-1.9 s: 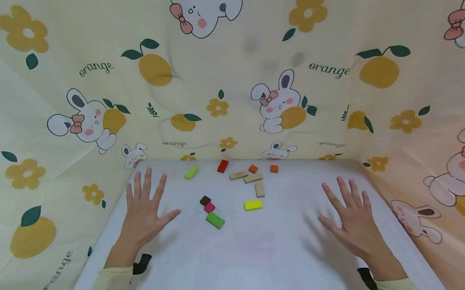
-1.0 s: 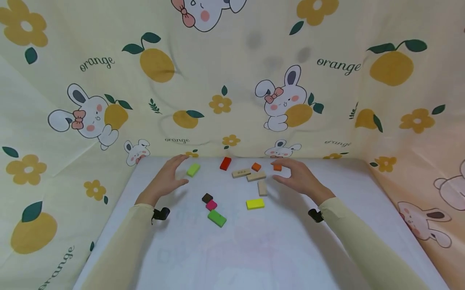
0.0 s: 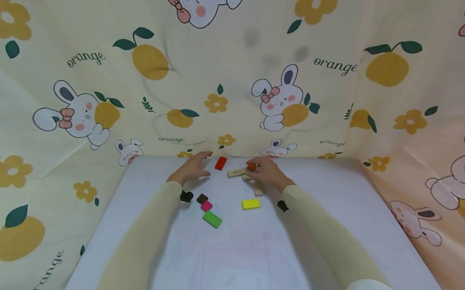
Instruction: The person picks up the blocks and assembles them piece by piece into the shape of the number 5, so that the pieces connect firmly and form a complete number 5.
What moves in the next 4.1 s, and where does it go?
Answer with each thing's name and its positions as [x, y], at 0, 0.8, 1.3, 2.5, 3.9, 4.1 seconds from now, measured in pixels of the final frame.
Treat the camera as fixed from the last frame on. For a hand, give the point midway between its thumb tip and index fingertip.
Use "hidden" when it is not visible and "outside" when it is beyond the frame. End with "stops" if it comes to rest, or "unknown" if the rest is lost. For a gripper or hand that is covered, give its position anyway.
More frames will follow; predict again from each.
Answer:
red rectangular block: [221, 163] [220, 163] [220, 164] [218, 176] stops
left hand: [216, 163] [225, 162] [226, 163] [227, 177] [227, 173] [227, 172]
right hand: [251, 169] [242, 171] [241, 173] [236, 173] [239, 167] [250, 158]

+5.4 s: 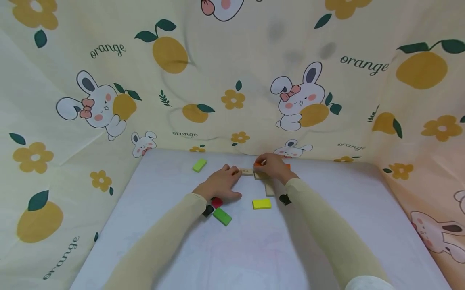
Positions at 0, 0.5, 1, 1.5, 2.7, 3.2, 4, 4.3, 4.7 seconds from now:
lime green rectangular block: [200, 164] [200, 164] [200, 164] [200, 164] [200, 164] [200, 166] [201, 168] [209, 171] [221, 177]
left hand: [246, 183] [246, 183] [246, 183] [246, 183] [209, 161] [205, 167] [209, 168] [217, 172] [229, 178]
right hand: [258, 166] [258, 172] [257, 174] [256, 173] [252, 166] [240, 174] stops

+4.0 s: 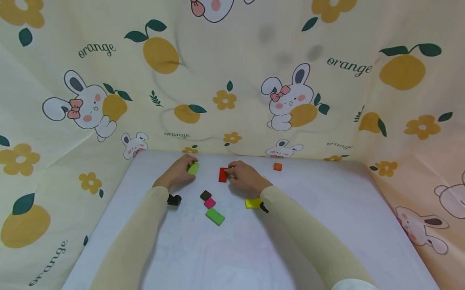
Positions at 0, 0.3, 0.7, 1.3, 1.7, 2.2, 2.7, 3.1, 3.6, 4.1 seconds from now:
lime green rectangular block: [193, 168] [202, 171] [213, 177] [219, 184] [221, 186] stops
left hand: [202, 169] [210, 172] [222, 178] [228, 187] [230, 188] [232, 188] [227, 185] [227, 190] stops

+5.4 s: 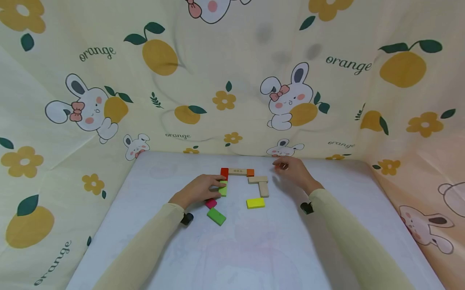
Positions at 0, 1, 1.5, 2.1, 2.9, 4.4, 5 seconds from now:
plain wooden block: [257, 179] [260, 177] [255, 176] [238, 189] [236, 192] stops
left hand: [229, 191] [228, 191] [228, 191] [228, 190] [228, 191] [236, 203] [236, 203]
right hand: [279, 167] [271, 176] [267, 177] [251, 189] [247, 194] [246, 193] [255, 181]

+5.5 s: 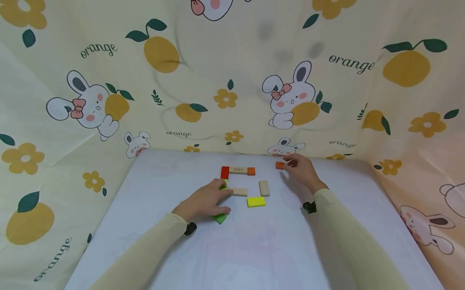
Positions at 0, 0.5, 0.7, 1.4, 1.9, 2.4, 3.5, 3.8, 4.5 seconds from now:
small orange square block: [280, 165] [279, 164] [279, 165] [275, 167] [263, 176] [255, 186] [251, 192] stops
right hand: [287, 163] [285, 165] [285, 166] [281, 167] [270, 177] [261, 187] [256, 193] [255, 193] [265, 177]

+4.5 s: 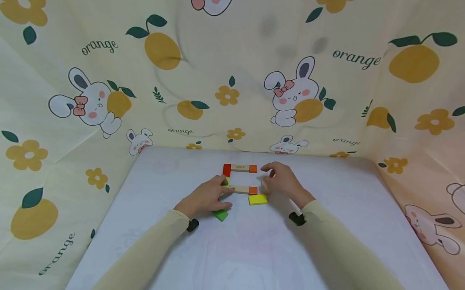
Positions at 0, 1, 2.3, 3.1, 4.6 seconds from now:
plain wooden block: [265, 187] [265, 189] [259, 205] [253, 204] [254, 203]
yellow rectangular block: [258, 199] [258, 199] [250, 209] [244, 210] [244, 210]
right hand: [267, 175] [269, 190] [263, 205] [257, 204] [257, 195]

